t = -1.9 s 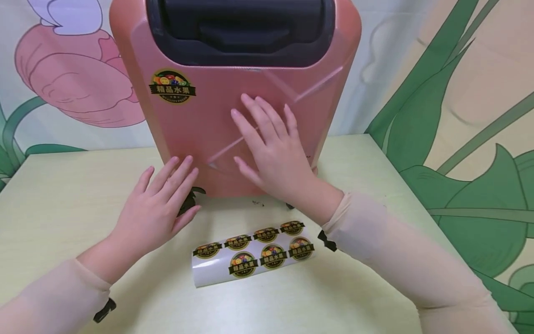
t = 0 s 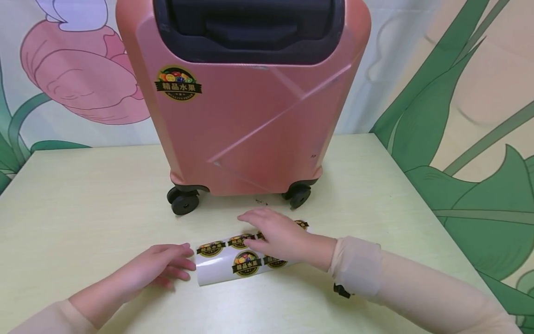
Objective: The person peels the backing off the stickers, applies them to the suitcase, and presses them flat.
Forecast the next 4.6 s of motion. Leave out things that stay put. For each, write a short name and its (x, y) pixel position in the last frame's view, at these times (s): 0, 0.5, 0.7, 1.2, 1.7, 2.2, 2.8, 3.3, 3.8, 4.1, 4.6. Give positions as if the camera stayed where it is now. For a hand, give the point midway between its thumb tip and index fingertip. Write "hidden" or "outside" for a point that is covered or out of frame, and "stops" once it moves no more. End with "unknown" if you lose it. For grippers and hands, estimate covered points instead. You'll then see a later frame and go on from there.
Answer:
white sticker backing sheet: (255, 253) (257, 252) (259, 246) (265, 242) (269, 241) (271, 238) (272, 238) (271, 239) (270, 239) stops
round black and gold fruit sticker: (211, 249) (213, 246) (216, 239) (222, 232) (226, 231) (228, 232) (228, 233) (227, 233) (226, 231) (227, 228) (230, 223)
left hand: (199, 244) (205, 241) (210, 240) (218, 236) (223, 237) (227, 235) (226, 235) (225, 237) (224, 238) stops

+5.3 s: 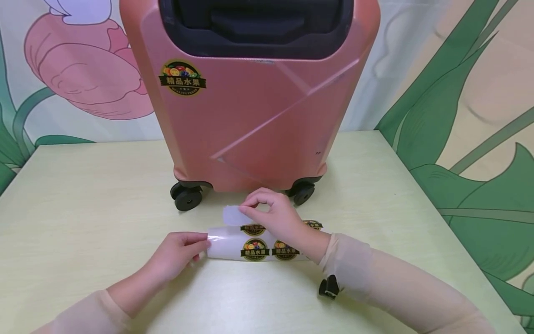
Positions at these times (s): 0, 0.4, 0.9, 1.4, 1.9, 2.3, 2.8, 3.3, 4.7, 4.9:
round black and gold fruit sticker: (238, 215) (238, 214) (238, 204) (239, 199) (244, 193) (245, 190) (244, 180) (242, 154) (247, 99) (246, 94)
left hand: (216, 234) (215, 221) (234, 205) (237, 202) (237, 201) (235, 198) (233, 188) (228, 166) (233, 145) (234, 144)
right hand: (243, 208) (243, 208) (246, 201) (246, 203) (247, 203) (260, 185) (262, 182) (262, 162) (269, 113) (268, 108)

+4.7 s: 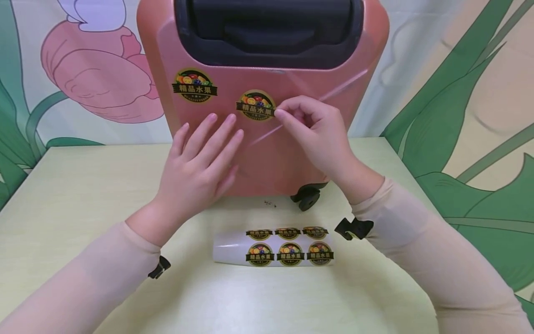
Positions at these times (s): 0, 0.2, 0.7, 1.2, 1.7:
round black and gold fruit sticker: (256, 106) (255, 101) (256, 96) (254, 93) (253, 92)
left hand: (242, 151) (243, 149) (246, 146) (251, 140) (250, 133)
right hand: (277, 119) (276, 115) (276, 111) (273, 107) (272, 105)

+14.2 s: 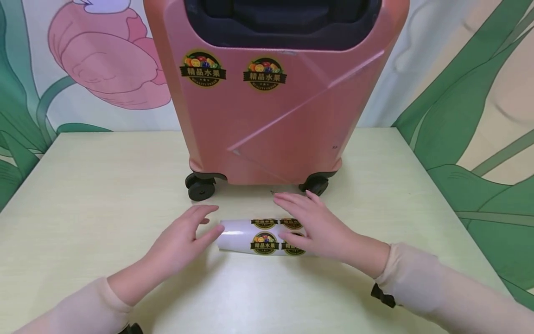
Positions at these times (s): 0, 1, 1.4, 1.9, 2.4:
white sticker backing sheet: (277, 237) (279, 233) (280, 222) stops
left hand: (225, 213) (222, 215) (234, 219) (260, 227) (263, 223)
right hand: (275, 212) (271, 230) (274, 218) (273, 215) (268, 223)

